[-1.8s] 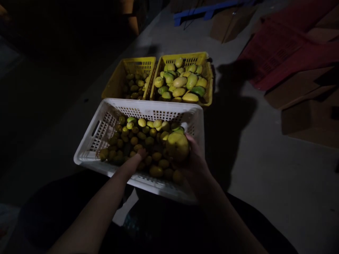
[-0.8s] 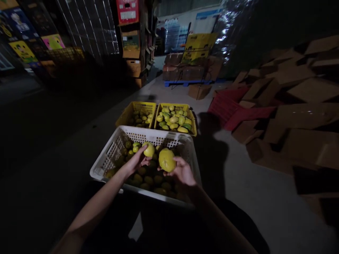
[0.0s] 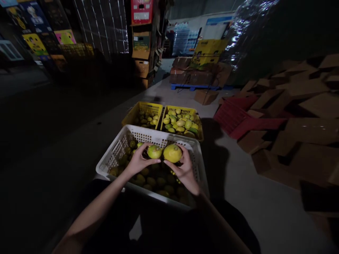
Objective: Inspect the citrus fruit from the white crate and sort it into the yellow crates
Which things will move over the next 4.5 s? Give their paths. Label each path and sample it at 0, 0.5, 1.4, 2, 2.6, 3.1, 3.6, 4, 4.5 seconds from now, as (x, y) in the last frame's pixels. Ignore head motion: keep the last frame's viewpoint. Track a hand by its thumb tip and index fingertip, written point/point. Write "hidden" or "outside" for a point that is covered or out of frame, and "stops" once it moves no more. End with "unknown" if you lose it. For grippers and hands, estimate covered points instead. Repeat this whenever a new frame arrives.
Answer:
large yellow lemon: (172, 153) (173, 156) (173, 156) (171, 154) (168, 154) (168, 154) (167, 156) stops
left hand: (161, 161)/(155, 148) (163, 163)/(158, 147) (163, 164)/(158, 147) (155, 151)/(154, 144) (156, 148)/(156, 145) (153, 144)/(153, 144) (158, 149)/(156, 146) (153, 145)/(152, 144) (154, 145)/(155, 146)
right hand: (166, 159)/(175, 145) (167, 161)/(176, 148) (166, 162)/(176, 148) (171, 159)/(174, 147) (173, 155)/(171, 152) (176, 153)/(173, 155) (172, 154)/(168, 149) (174, 153)/(171, 154) (174, 153)/(168, 151)

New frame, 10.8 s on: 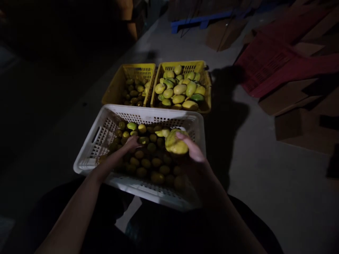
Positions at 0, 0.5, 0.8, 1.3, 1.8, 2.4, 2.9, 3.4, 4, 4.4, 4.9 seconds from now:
round bumpy yellow lemon: (176, 142) (161, 165) (163, 181) (152, 162) (157, 161) (160, 158) (161, 149) (157, 140) (162, 153) (169, 169) (162, 148)
oblong green lemon: (143, 141) (130, 151) (137, 167) (127, 148) (134, 146) (131, 153) (132, 146) (131, 140) (120, 147) (122, 169) (125, 145)
left hand: (143, 144)/(141, 141) (125, 152)/(135, 143) (126, 159)/(142, 144) (112, 142)/(124, 121) (117, 134)/(125, 118) (118, 137)/(119, 137) (114, 137)/(122, 124) (116, 136)/(121, 135) (111, 138)/(113, 131) (107, 143)/(115, 155) (112, 136)/(114, 132)
right hand: (175, 134)/(171, 134) (171, 143)/(159, 151) (175, 169)/(170, 165) (172, 152)/(165, 145) (177, 150)/(166, 143) (175, 145)/(167, 140) (176, 142)/(168, 135) (169, 136)/(162, 134) (178, 145)/(168, 139) (183, 152)/(170, 154) (180, 143)/(170, 138)

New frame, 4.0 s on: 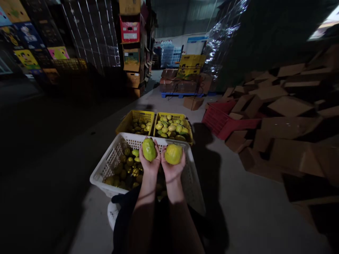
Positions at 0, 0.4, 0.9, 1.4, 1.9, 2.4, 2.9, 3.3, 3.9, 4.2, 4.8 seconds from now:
round bumpy yellow lemon: (173, 154) (178, 160) (173, 151) (170, 150) (170, 152) (172, 154) (171, 153) (171, 153) (169, 151) (167, 152) (170, 155)
oblong green lemon: (149, 150) (153, 159) (152, 148) (148, 147) stops
left hand: (144, 144)/(147, 139) (145, 144)/(151, 150) (145, 143)/(148, 140) (145, 146)/(147, 141) (140, 143)/(147, 141) (144, 143)/(151, 143) (142, 143)/(148, 140) stops
right hand: (181, 148)/(176, 145) (184, 150)/(179, 150) (182, 147)/(177, 145) (176, 148)/(171, 146) (178, 147)/(172, 145) (178, 150)/(173, 146) (178, 148)/(172, 146) (179, 147)/(175, 147) (176, 145)/(171, 145) (174, 146)/(168, 145) (175, 150)/(170, 147)

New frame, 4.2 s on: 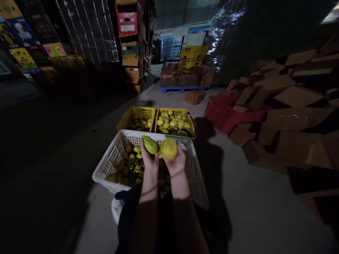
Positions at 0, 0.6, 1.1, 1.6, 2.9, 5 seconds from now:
round bumpy yellow lemon: (169, 148) (172, 151) (171, 152) (172, 150) (174, 147) (124, 150)
left hand: (140, 139)/(148, 138) (142, 140)/(149, 137) (144, 141)/(151, 136) (143, 141)/(149, 135) (144, 142)/(151, 138) (117, 146)/(120, 141)
right hand: (176, 142)/(170, 141) (177, 146)/(172, 143) (176, 146)/(172, 143) (180, 144)/(174, 143) (183, 140)/(177, 138) (149, 133)/(152, 138)

